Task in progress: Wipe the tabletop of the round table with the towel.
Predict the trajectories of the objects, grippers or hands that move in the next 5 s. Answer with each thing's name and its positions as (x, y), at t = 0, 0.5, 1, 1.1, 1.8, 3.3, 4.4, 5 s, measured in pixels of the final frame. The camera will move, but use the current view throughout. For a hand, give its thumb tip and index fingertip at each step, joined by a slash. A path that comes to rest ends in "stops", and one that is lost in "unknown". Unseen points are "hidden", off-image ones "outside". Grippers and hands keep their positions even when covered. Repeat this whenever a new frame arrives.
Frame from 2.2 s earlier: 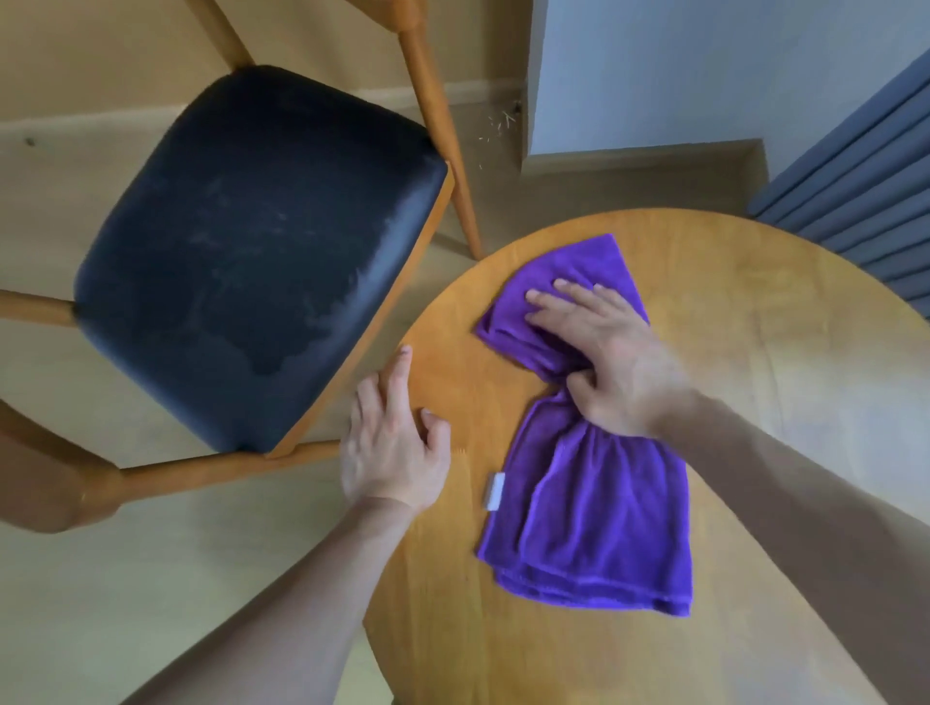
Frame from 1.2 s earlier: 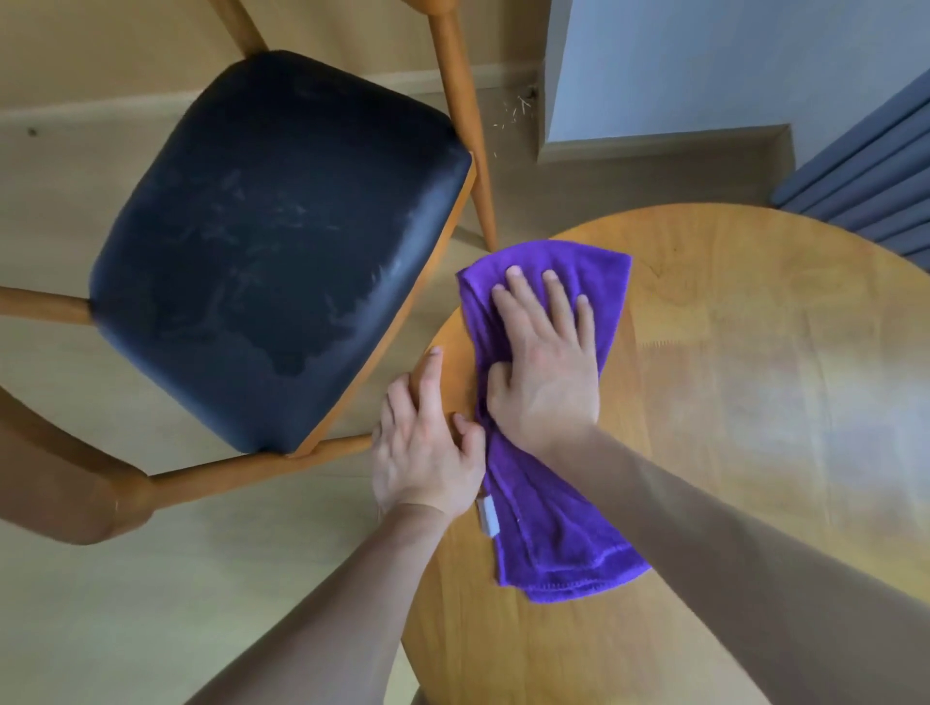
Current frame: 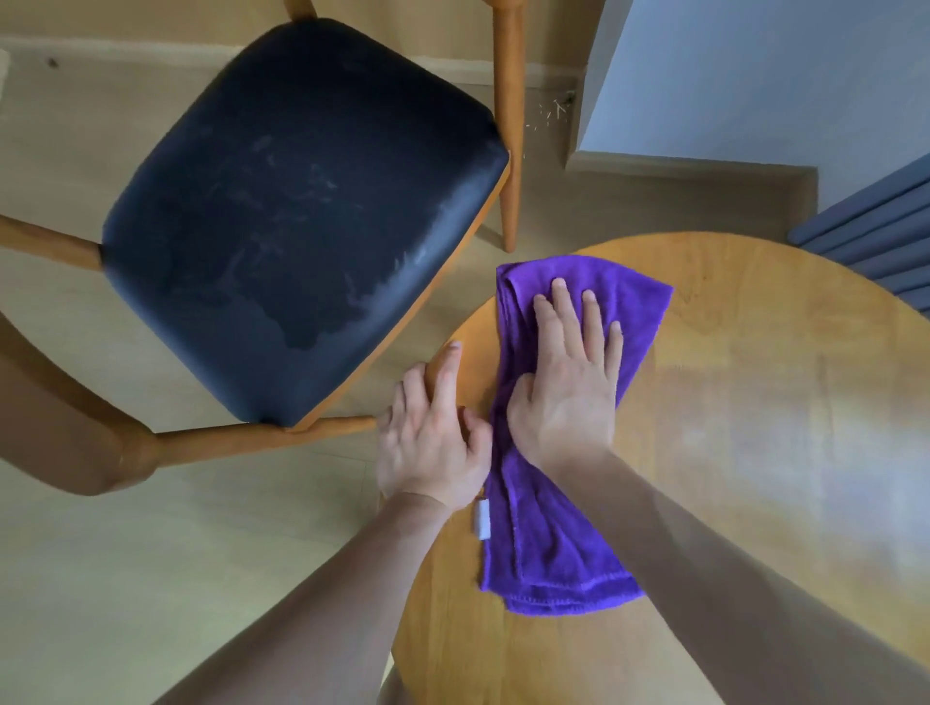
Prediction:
purple towel: (559, 433) (576, 402) (592, 435) (587, 415) (542, 440) (533, 543) (510, 535) (493, 602)
left hand: (467, 418)/(451, 346) (463, 415)/(447, 344) (462, 413)/(448, 341) (461, 412)/(447, 340) (421, 503)/(389, 436) (416, 508)/(389, 441) (416, 505)/(389, 441) (377, 499)/(407, 475)
right hand: (536, 381)/(539, 304) (546, 351)/(520, 285) (583, 391)/(518, 340) (562, 364)/(520, 302) (508, 394)/(490, 321) (503, 509)/(446, 446) (455, 493)/(422, 428) (452, 565)/(426, 483)

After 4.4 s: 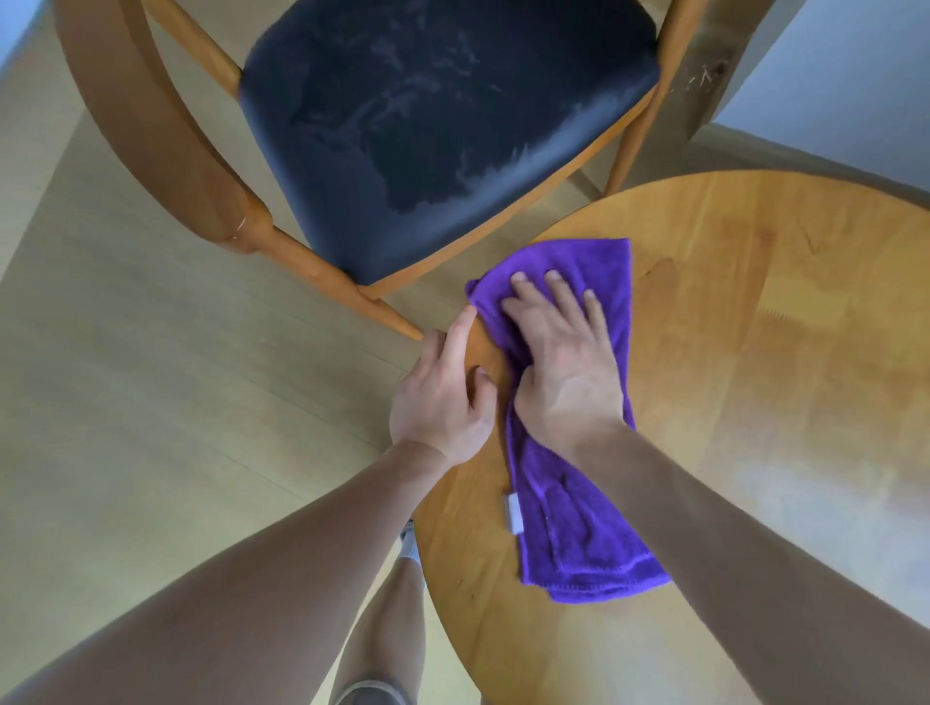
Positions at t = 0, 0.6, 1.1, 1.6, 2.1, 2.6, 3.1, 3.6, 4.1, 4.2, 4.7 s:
purple towel: (567, 419) (531, 476) (526, 490) (495, 571) (502, 587) (488, 565) (507, 597) (509, 608) (519, 616) (530, 623) (632, 647)
left hand: (479, 372)/(473, 305) (445, 355)/(476, 346) (472, 309)/(487, 263) (520, 336)/(561, 280) (505, 364)/(575, 287) (487, 354)/(607, 304) (476, 375)/(632, 345) (480, 377)/(621, 404) (458, 423)/(606, 424) (445, 434)/(602, 421) (441, 433)/(600, 421)
right hand: (530, 358)/(508, 302) (502, 429)/(496, 354) (505, 433)/(497, 362) (473, 522)/(447, 462) (436, 572)/(434, 490) (417, 516)/(441, 450) (431, 559)/(457, 500) (412, 568)/(456, 504) (443, 507)/(527, 511) (446, 533)/(523, 515) (560, 546)/(648, 538)

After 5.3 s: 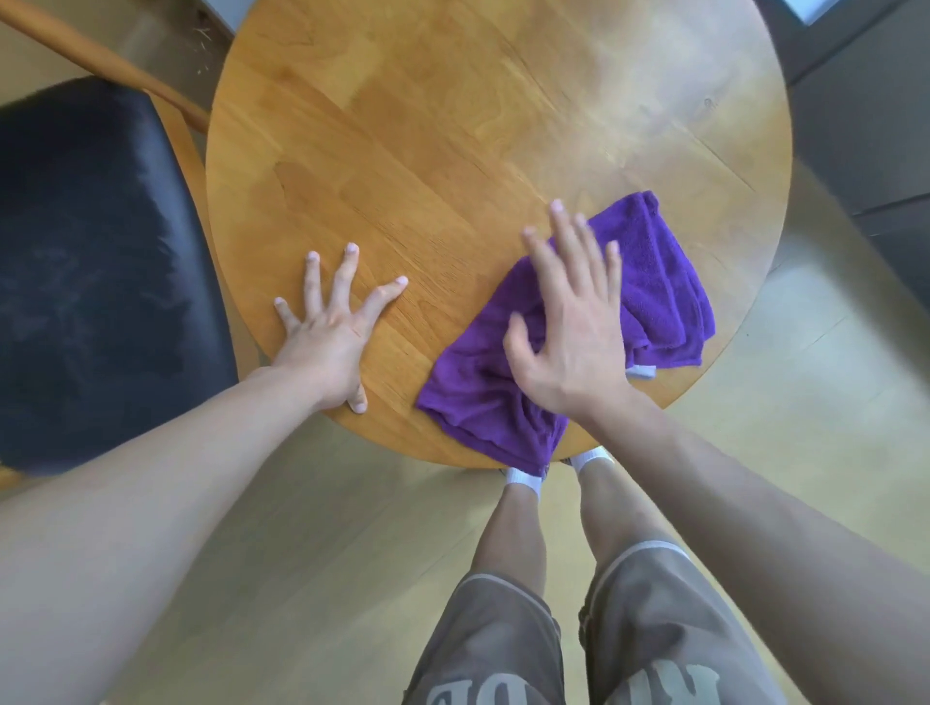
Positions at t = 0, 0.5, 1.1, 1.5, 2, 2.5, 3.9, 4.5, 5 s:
purple towel: (564, 327) (552, 359) (535, 354) (662, 291) (646, 325) (648, 308) (529, 317) (539, 305) (648, 204)
left hand: (358, 415)/(397, 277) (360, 411)/(396, 273) (359, 412)/(399, 267) (482, 386)/(516, 245) (550, 373)/(578, 215) (513, 317)/(574, 215) (462, 309)/(466, 153) (453, 304)/(463, 155) (464, 307)/(465, 156)
right hand: (518, 316)/(536, 227) (509, 410)/(488, 334) (489, 380)/(494, 306) (625, 317)/(628, 239) (642, 368)/(613, 299) (601, 319)/(633, 247) (512, 353)/(491, 276) (497, 341)/(483, 261) (598, 218)/(625, 146)

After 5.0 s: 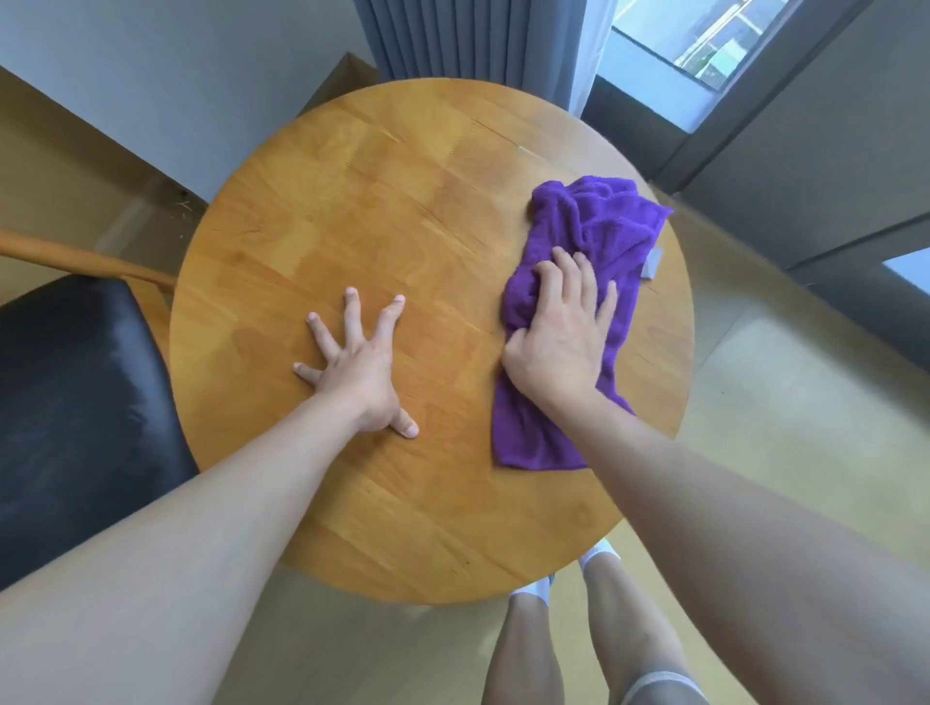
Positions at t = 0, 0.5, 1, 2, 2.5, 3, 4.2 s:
purple towel: (570, 320) (590, 309) (593, 299) (531, 209) (558, 356) (550, 256) (605, 284)
left hand: (419, 436)/(401, 301) (417, 432)/(394, 298) (496, 396)/(476, 240) (508, 391)/(470, 234) (475, 369)/(479, 242) (508, 395)/(479, 236) (508, 390)/(477, 238)
right hand: (528, 338)/(539, 274) (574, 326)/(568, 268) (589, 309)/(589, 276) (504, 201)/(515, 184) (562, 384)/(565, 362) (522, 250)/(537, 238) (590, 275)/(606, 261)

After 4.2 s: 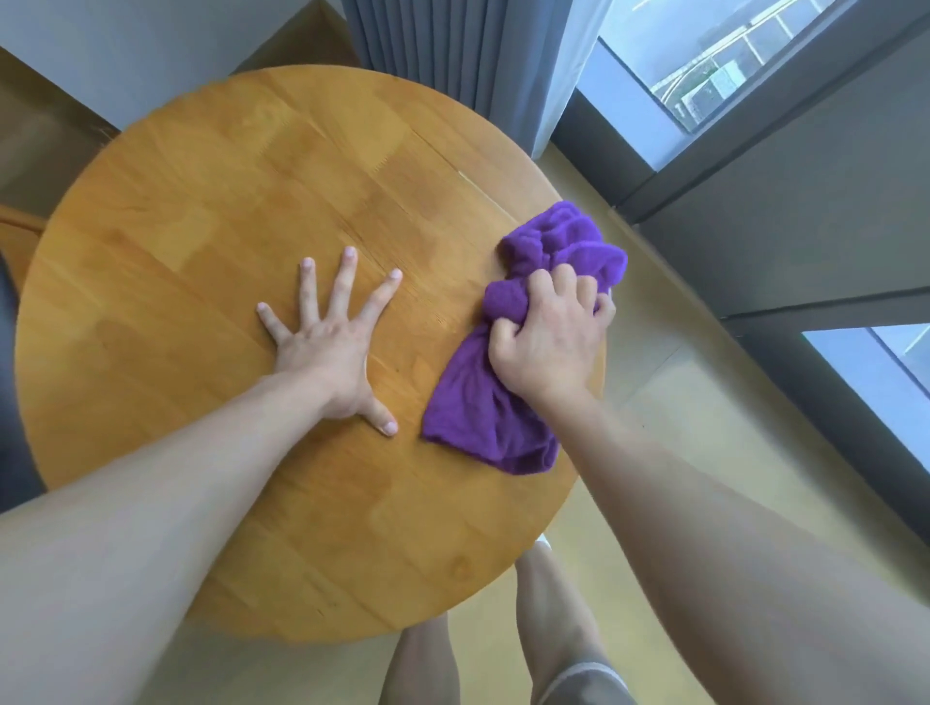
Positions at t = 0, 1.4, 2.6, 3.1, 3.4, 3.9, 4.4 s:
purple towel: (523, 337) (407, 250) (393, 225) (381, 226) (340, 275) (262, 216) (288, 276)
left hand: (403, 435)/(396, 265) (379, 357)/(286, 223) (389, 361)/(283, 221) (382, 362)/(285, 228) (275, 381)/(163, 251) (278, 378)/(159, 247) (235, 402)/(124, 268)
right hand: (510, 325)/(529, 312) (355, 240)/(377, 237) (355, 227)/(369, 226) (331, 197)/(356, 203) (290, 286)/(312, 274) (200, 187)/(232, 191) (237, 272)/(268, 271)

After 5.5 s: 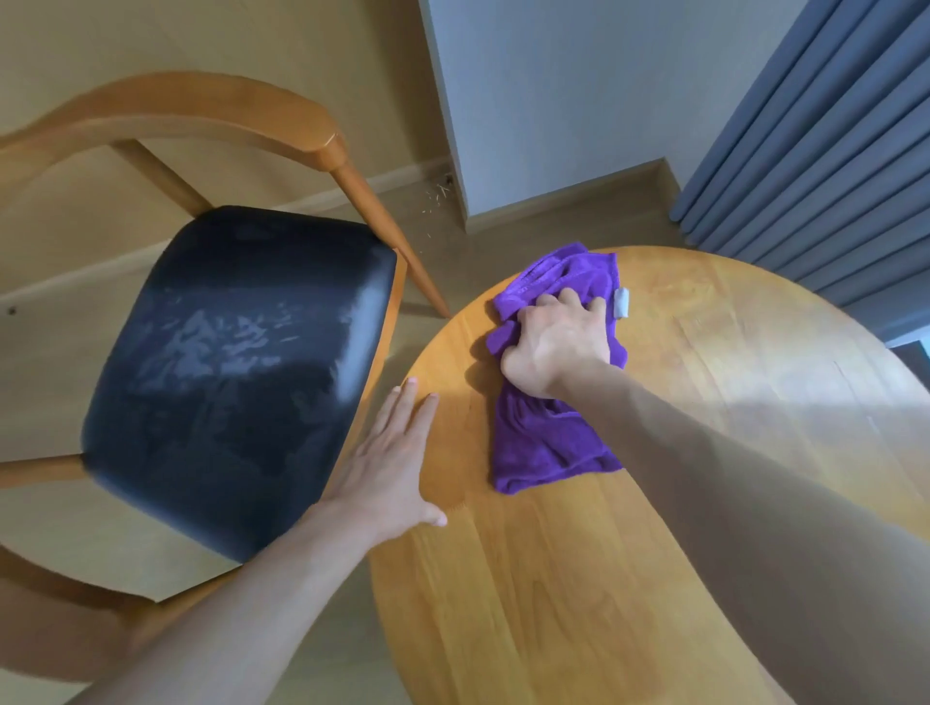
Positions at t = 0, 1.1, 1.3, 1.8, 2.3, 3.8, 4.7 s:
purple towel: (555, 371) (540, 481) (620, 410) (693, 456) (769, 419) outside outside
left hand: (453, 515)/(435, 381) (446, 525)/(436, 372) (441, 520)/(482, 391) (552, 501)/(568, 376) (707, 538)/(688, 380) (687, 688)/(824, 585) outside/(645, 625)
right hand: (514, 343)/(528, 344) (507, 493)/(517, 479) (589, 388)/(594, 376) (689, 459)/(684, 444) (738, 372)/(729, 369) (884, 675)/(889, 689) outside

